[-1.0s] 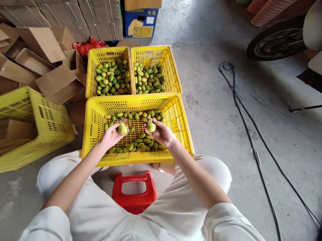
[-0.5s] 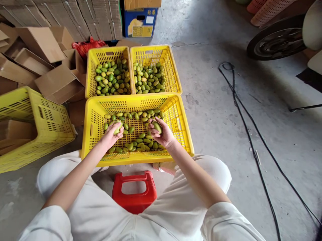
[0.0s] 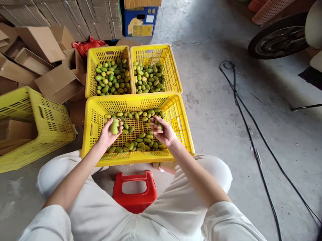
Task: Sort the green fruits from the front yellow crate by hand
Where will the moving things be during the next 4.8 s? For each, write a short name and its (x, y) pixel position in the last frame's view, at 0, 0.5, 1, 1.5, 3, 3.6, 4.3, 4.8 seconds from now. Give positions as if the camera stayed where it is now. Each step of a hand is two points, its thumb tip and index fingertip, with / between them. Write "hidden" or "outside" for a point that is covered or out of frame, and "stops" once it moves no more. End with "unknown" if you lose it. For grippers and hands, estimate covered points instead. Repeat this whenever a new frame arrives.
small green mango: (158, 125) (158, 125) (157, 128) (152, 123) (154, 122) (157, 132) (156, 130) (154, 130)
left hand: (115, 117)/(118, 120) (116, 117)/(119, 121) (120, 126)/(117, 126) (119, 121)/(121, 117) (118, 120)/(118, 118) (116, 116)/(115, 124) (119, 124)/(115, 124) (114, 114)/(116, 123)
right hand: (153, 118)/(156, 117) (158, 112)/(153, 119) (150, 119)/(155, 122) (153, 119)/(154, 116) (155, 116)/(153, 115) (152, 116)/(152, 131) (150, 117)/(152, 127) (148, 123)/(152, 121)

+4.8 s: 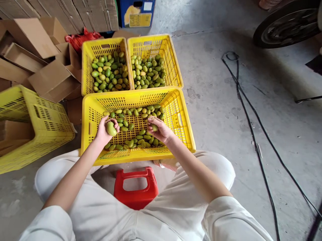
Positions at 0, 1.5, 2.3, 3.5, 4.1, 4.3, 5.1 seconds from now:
left hand: (111, 112)/(114, 122) (120, 121)/(118, 122) (121, 123)/(119, 121) (117, 117)/(115, 122) (119, 119)/(116, 122) (110, 119)/(118, 122) (119, 117)/(117, 126)
right hand: (147, 120)/(151, 119) (149, 116)/(152, 117) (148, 117)/(155, 118) (152, 115)/(152, 118) (147, 115)/(151, 121) stops

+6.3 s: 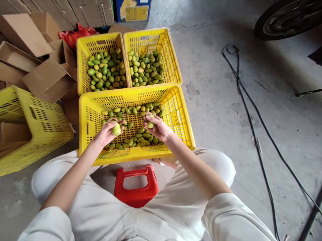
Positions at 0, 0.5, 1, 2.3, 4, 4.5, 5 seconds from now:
small green mango: (116, 129) (118, 127) (114, 130) (114, 131) (103, 80) hidden hidden
small green mango: (150, 122) (150, 121) (153, 128) (149, 126) hidden hidden hidden
left hand: (118, 122)/(115, 121) (115, 117)/(120, 121) (121, 122)/(119, 124) (123, 127)/(118, 125) (91, 75)/(99, 80) (124, 136)/(124, 134) unknown
right hand: (144, 116)/(148, 115) (148, 110)/(147, 115) (146, 111)/(150, 124) (142, 118)/(144, 118) (140, 146)/(142, 142) (141, 125)/(141, 124) (139, 118)/(134, 116)

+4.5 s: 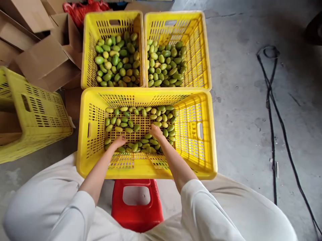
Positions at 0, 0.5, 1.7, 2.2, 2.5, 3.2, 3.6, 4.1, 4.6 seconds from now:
small yellow-green mango: hidden hidden (111, 141) (125, 148) (123, 148) (120, 142) (129, 141) (125, 143) (126, 150)
plump green mango: hidden hidden (166, 138) (178, 155) (180, 153) (172, 148) (168, 146) (170, 143) (169, 148)
right hand: (148, 129)/(148, 128) (146, 120)/(141, 116) (156, 135)/(157, 129) (178, 146)/(170, 141) (174, 133)/(170, 146) (165, 135)/(164, 138) (169, 142)/(161, 132) (167, 128)/(162, 133) (161, 131)/(163, 136)

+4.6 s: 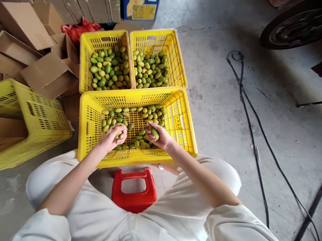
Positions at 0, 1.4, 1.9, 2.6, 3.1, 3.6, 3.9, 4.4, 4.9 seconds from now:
small yellow-green mango: (118, 134) (118, 135) (125, 132) (126, 132) (120, 136) (119, 129) (119, 124) (121, 128) (118, 126)
plump green mango: (154, 133) (150, 135) (146, 132) (140, 133) (151, 133) (162, 125) (174, 118) (157, 124) (160, 122)
left hand: (127, 125)/(123, 132) (128, 127)/(122, 127) (129, 128)/(126, 126) (128, 127)/(128, 126) (132, 128)/(127, 133) (128, 128)/(123, 126) (119, 118)/(120, 118) (128, 126)/(126, 123) (128, 126)/(120, 120)
right hand: (147, 121)/(149, 125) (143, 129)/(145, 127) (144, 126)/(146, 125) (140, 131)/(140, 128) (146, 123)/(147, 125) (156, 117)/(159, 117) (175, 106)/(168, 110) (151, 119)/(154, 119) (156, 117)/(156, 114)

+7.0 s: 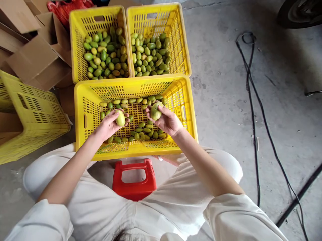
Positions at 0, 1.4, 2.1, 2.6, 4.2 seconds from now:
left hand: (122, 113)/(121, 113) (130, 122)/(125, 119) (129, 126)/(126, 119) (126, 121)/(119, 122) (119, 108)/(123, 119)

